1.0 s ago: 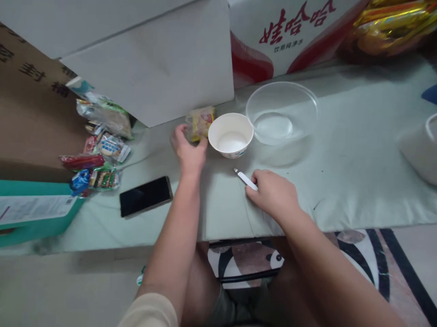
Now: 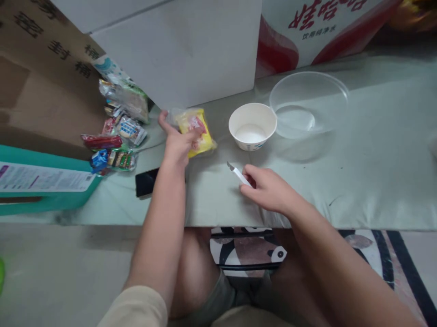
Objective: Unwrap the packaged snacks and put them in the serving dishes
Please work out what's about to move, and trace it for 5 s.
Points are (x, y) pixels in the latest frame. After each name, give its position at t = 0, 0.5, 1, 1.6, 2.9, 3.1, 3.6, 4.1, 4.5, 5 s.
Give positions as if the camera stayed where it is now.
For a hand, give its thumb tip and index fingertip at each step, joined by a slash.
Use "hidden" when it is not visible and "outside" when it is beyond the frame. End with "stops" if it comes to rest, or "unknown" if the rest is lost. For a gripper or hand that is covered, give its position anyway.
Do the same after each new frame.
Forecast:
white utility knife: (242, 178) (227, 172) (226, 171) (224, 191) (208, 186) (210, 187) (211, 188) (260, 172) (255, 186) (255, 186)
yellow snack packets: (196, 131) (219, 174) (220, 171) (215, 168) (218, 159) (226, 161) (192, 149) (218, 162) (224, 167) (225, 170)
clear plastic wrap: (194, 129) (215, 173) (218, 173) (214, 169) (218, 159) (226, 161) (190, 148) (216, 157) (219, 164) (214, 168)
left hand: (207, 127)/(170, 111) (219, 172)/(207, 155) (196, 166)/(202, 162) (205, 165)/(199, 146) (218, 176)/(219, 167) (223, 182)/(224, 175) (195, 159)/(186, 154) (215, 169)/(197, 151) (205, 156)/(203, 156) (187, 154)/(182, 144)
right hand: (244, 185)/(249, 184) (219, 180)/(234, 174) (222, 174)/(236, 172) (223, 200)/(223, 182) (226, 178)/(225, 184) (224, 176)/(229, 189) (223, 184)/(230, 200) (270, 175)/(271, 172) (236, 185)/(231, 173) (250, 176)/(246, 163)

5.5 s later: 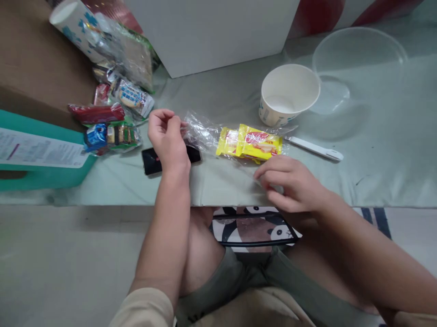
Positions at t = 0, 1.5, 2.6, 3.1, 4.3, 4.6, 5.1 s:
yellow snack packets: (250, 144) (260, 141) (356, 76) stops
clear plastic wrap: (222, 139) (221, 160) (232, 157) (241, 156) (262, 166) (246, 160) (245, 166)
left hand: (177, 111)/(169, 117) (182, 128)/(185, 132) (192, 126)/(203, 122) (198, 125)/(201, 130) (232, 136)/(237, 136) (203, 130)/(209, 129) (178, 142)/(182, 127)
right hand: (266, 189)/(265, 195) (261, 153)/(253, 133) (357, 93)/(371, 69) (292, 136)/(287, 134) (297, 154)/(312, 136) (284, 155)/(291, 140) (292, 153)/(302, 156)

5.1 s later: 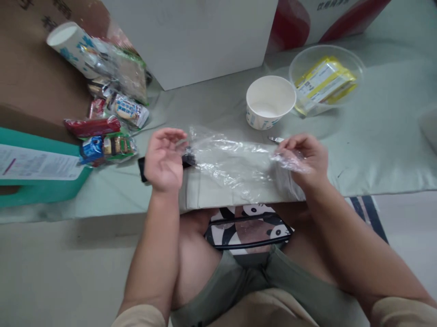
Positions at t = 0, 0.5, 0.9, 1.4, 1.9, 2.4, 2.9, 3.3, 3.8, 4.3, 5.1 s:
clear plastic wrap: (236, 166) (231, 162) (228, 157) (230, 166) (212, 161) (212, 166) (224, 142) (235, 140) (233, 158) (231, 180) (235, 157)
left hand: (172, 148)/(176, 135) (211, 141)/(197, 111) (199, 110)/(207, 127) (213, 136)/(210, 132) (177, 117)/(167, 125) (182, 140)/(169, 130) (186, 125)/(201, 124) (227, 159)/(207, 124) (214, 157)/(219, 152) (208, 161)/(204, 162) (229, 151)/(223, 147)
right hand: (276, 152)/(284, 154) (266, 182)/(271, 184) (251, 199)/(251, 200) (251, 207)/(250, 209) (245, 196)/(239, 197) (232, 173)/(231, 145) (241, 145)/(248, 146) (269, 139)/(278, 119) (261, 160)/(255, 156) (245, 178)/(249, 161) (251, 155)/(253, 154)

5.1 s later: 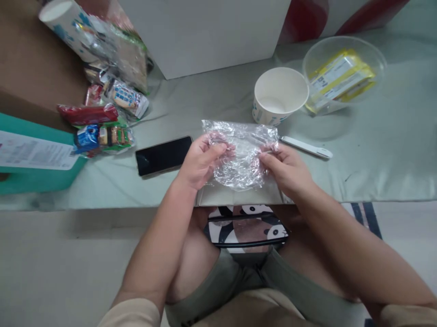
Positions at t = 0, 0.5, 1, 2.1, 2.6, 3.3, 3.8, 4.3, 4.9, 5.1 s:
white utility knife: (306, 147) (306, 147) (306, 147) (306, 147) (306, 147) (306, 147) (306, 147) (306, 147) (306, 147) (293, 141)
green-edged cracker packets: (131, 61) (131, 61) (131, 61) (131, 61) (131, 61) (131, 61) (133, 68) (151, 82) (245, 147) (231, 143)
clear plastic wrap: (240, 154) (245, 161) (242, 156) (254, 163) (253, 164) hidden hidden hidden hidden hidden
clear plastic wrap: (131, 61) (131, 61) (131, 61) (131, 61) (131, 61) (131, 61) (133, 68) (151, 82) (248, 149) (233, 144)
left hand: (234, 147)/(227, 143) (223, 148)/(216, 153) (210, 131)/(215, 155) (253, 170)/(256, 160) (248, 164)/(248, 156) (210, 145)/(211, 152) (200, 147)/(198, 153) (184, 146)/(184, 151) (232, 159)/(229, 140) (236, 138)/(226, 132)
right hand: (256, 153)/(258, 151) (272, 150)/(271, 152) (262, 154)/(268, 155) (250, 177)/(257, 179) (257, 167)/(262, 167) (254, 92)/(269, 96) (120, 78)/(95, 57) (140, 93)/(139, 77) (241, 163)/(251, 155) (288, 145)/(287, 139)

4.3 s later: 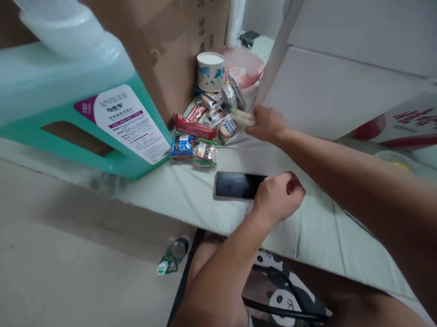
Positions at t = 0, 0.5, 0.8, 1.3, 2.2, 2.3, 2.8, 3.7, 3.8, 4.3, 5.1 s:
white utility knife: (363, 219) (363, 219) (354, 212) (360, 215) (330, 213) (332, 215) (353, 212) (406, 221) stops
green-edged cracker packets: (244, 118) (325, 202) (309, 192) (314, 189) (313, 177) (310, 177) (313, 204) (332, 218) (332, 217) (333, 212) (329, 215)
clear plastic wrap: (244, 118) (325, 204) (304, 192) (306, 189) (301, 174) (298, 174) (303, 202) (322, 215) (322, 215) (313, 208) (311, 208)
left hand: (297, 187)/(297, 191) (346, 216)/(327, 194) (338, 196)/(313, 183) (331, 197)/(316, 177) (330, 194)/(303, 177) (326, 190)/(298, 174) (307, 190)/(294, 175) (322, 199)/(319, 203) (318, 193)/(315, 198) (311, 190)/(307, 185) (305, 173)/(298, 185)
right hand: (248, 127)/(251, 116) (337, 219)/(336, 212) (367, 215)/(362, 208) (373, 222)/(368, 220) (341, 223)/(335, 235) (343, 224)/(336, 236) (361, 217)/(351, 210) (363, 226)/(364, 228) (368, 226)/(370, 229) (381, 229)/(380, 215) (423, 229)/(436, 221)

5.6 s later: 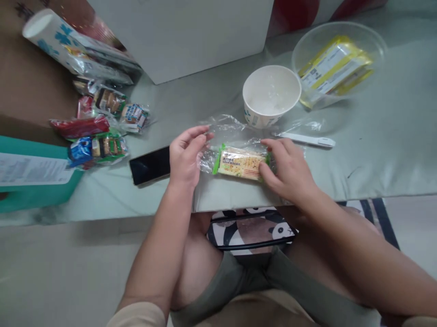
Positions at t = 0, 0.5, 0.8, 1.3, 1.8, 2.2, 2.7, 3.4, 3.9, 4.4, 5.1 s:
green-edged cracker packets: (242, 163) (237, 164) (237, 164) (237, 164) (236, 162) (256, 150) (353, 83) (338, 70) stops
clear plastic wrap: (246, 150) (241, 153) (245, 163) (245, 161) (246, 169) (243, 173) (258, 175) (254, 167) (253, 176) (245, 174) (244, 174)
left hand: (207, 133)/(205, 131) (206, 137)/(199, 125) (208, 140)/(200, 125) (219, 149)/(204, 119) (214, 151)/(204, 131) (210, 143)/(208, 134) (213, 147)/(213, 142) (224, 153)/(224, 143) (219, 170)/(225, 164) (217, 168)/(212, 159) (223, 152)/(212, 129)
right hand: (261, 161)/(257, 143) (262, 162)/(266, 163) (245, 211)/(260, 216) (240, 205)/(239, 206) (242, 176)/(240, 153) (261, 167)/(259, 143) (330, 114)/(367, 78) (287, 141)/(286, 127) (258, 158)/(254, 133) (263, 145)/(258, 135) (277, 144)/(272, 145)

